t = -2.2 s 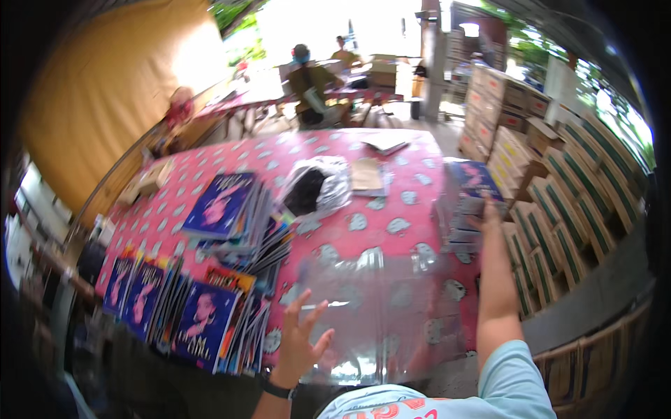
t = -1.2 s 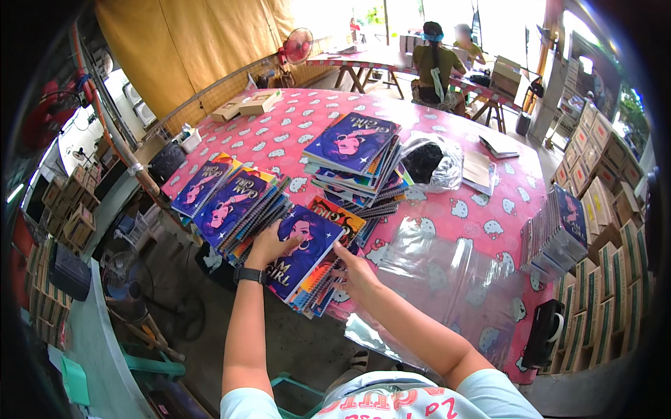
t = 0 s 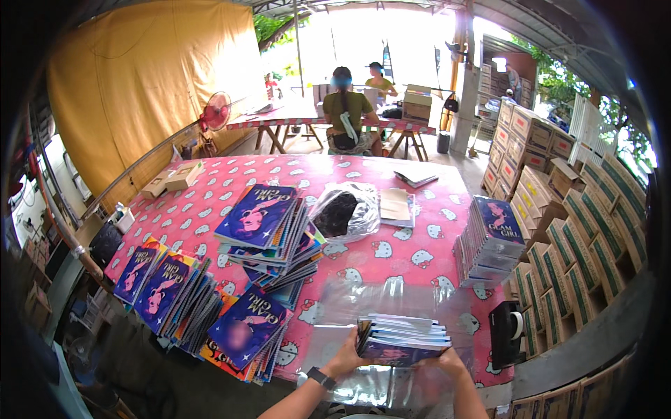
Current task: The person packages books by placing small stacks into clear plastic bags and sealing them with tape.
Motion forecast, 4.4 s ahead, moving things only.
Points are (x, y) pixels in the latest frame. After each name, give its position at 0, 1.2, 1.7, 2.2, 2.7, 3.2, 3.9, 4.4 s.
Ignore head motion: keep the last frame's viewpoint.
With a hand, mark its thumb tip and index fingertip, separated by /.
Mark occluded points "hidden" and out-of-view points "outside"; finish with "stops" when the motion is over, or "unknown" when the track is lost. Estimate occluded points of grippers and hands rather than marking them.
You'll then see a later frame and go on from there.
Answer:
stack of spiral notebooks: (403, 339) (411, 349) (407, 361) (401, 337) (399, 333) stops
left hand: (380, 361)/(368, 322) (389, 369)/(379, 331) (390, 376)/(378, 344) (393, 335)/(385, 322) (393, 328)/(388, 329) (388, 323)/(378, 326) (429, 340)/(424, 337) (440, 349)/(435, 352)
right hand: (415, 366)/(421, 336) (416, 379)/(430, 344) (414, 378)/(424, 351) (428, 343)/(431, 332) (457, 336)/(464, 332) (457, 336)/(460, 332) (459, 351)/(459, 354) (481, 338)/(488, 338)

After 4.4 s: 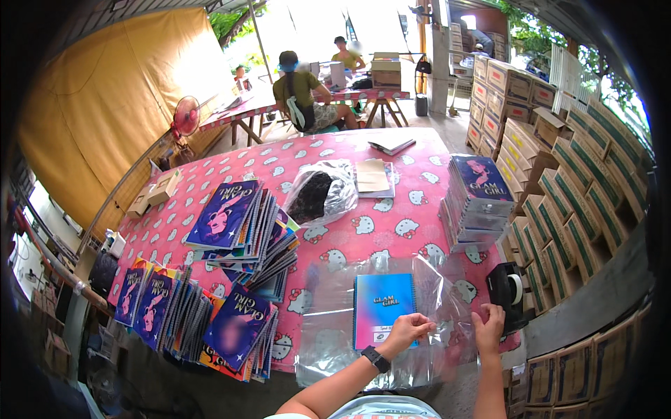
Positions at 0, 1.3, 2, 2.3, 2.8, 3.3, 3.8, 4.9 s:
left hand: (435, 323)/(431, 327) (439, 329)/(432, 324) (423, 332)/(425, 328) (418, 339)/(411, 341) (389, 312)/(382, 300) (380, 321)/(352, 303) (377, 321)/(350, 302) (360, 315)/(362, 308)
right hand: (478, 307)/(486, 306) (442, 320)/(442, 326) (429, 339)/(434, 332) (431, 340)/(435, 340) (387, 366)/(391, 362) (387, 372)/(389, 352) (418, 353)/(415, 345) (402, 324)/(420, 300)

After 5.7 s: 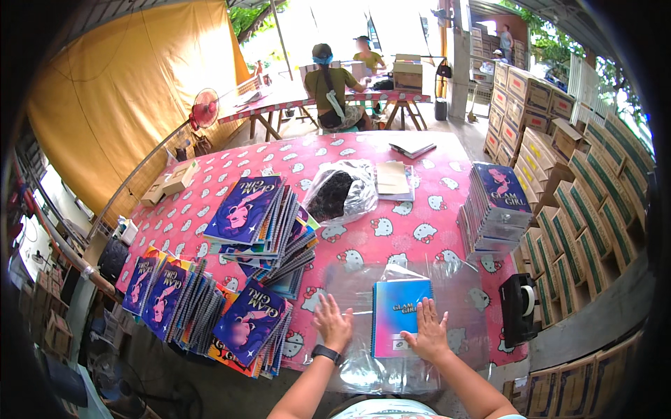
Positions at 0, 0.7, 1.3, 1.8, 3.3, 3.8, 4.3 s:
left hand: (347, 308)/(336, 297) (338, 324)/(333, 313) (392, 348)/(391, 319) (391, 277)/(385, 258) (403, 332)/(407, 303) (404, 331)/(407, 302) unknown

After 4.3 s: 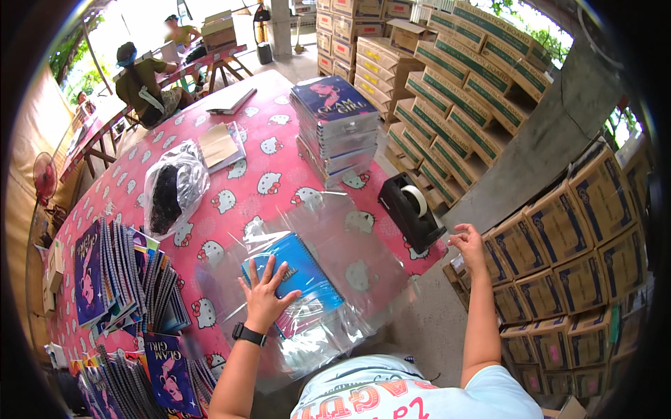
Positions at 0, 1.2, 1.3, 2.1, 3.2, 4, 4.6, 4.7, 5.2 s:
stack of spiral notebooks: (294, 283) (289, 272) (286, 270) (270, 287) (278, 289) (271, 298) stops
clear plastic wrapping sheet: hidden (289, 273) (286, 272) (269, 288) (277, 291) (265, 305) (271, 298) stops
right hand: (445, 237)/(449, 227) (324, 264)/(312, 228) (317, 259)/(308, 222) (313, 297)/(301, 244) (306, 302)/(290, 265) (320, 307)/(288, 285) (334, 322)/(283, 313) (337, 325)/(284, 314) (338, 326)/(281, 316)

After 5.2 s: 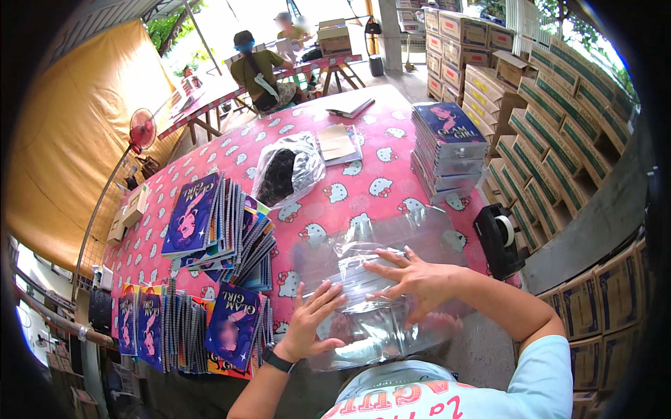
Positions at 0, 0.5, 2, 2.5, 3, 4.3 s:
left hand: (348, 344)/(346, 295) (360, 339)/(372, 290) (360, 335)/(375, 291) (384, 297)/(386, 281) (361, 250)/(356, 244) (362, 303)/(360, 280)
right hand: (414, 323)/(370, 299) (407, 301)/(382, 272) (365, 282)/(377, 270) (389, 294)/(385, 281) (372, 226)/(368, 216) (389, 297)/(375, 275)

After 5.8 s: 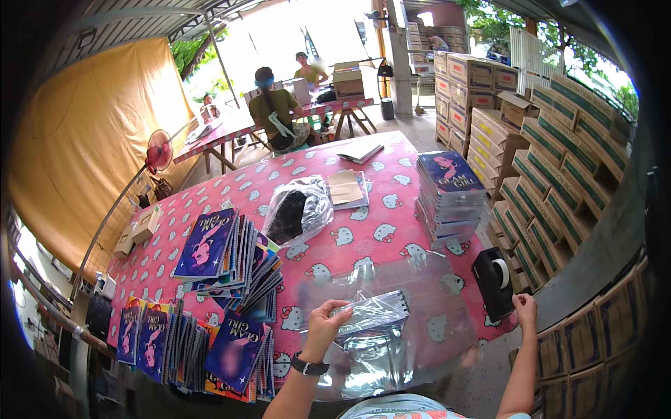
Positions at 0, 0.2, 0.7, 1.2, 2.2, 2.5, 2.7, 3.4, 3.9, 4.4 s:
stack of spiral notebooks: (371, 314) (371, 314) (374, 313) (372, 316) (367, 320) (358, 328) (359, 328) (359, 328) (359, 328) (353, 331)
clear plastic wrapping sheet: (371, 314) (371, 314) (374, 313) (372, 316) (367, 321) (358, 328) (356, 328) (364, 323) (357, 327) (348, 329)
left hand: (349, 309)/(350, 305) (348, 308)/(349, 304) (350, 312)/(349, 306) (352, 313)/(352, 309) (356, 348)/(336, 310) (346, 352)/(325, 308) (318, 306)/(317, 283) (361, 318)/(354, 315) (319, 272)/(315, 263) (308, 343)/(301, 329)
right hand: (514, 297)/(517, 300) (509, 296)/(510, 300) (466, 327)/(468, 332) (361, 307)/(376, 302) (390, 337)/(388, 301) (386, 340)/(384, 296) (396, 325)/(390, 279) (393, 306)/(394, 302) (401, 332)/(397, 312) (393, 348)/(379, 334)

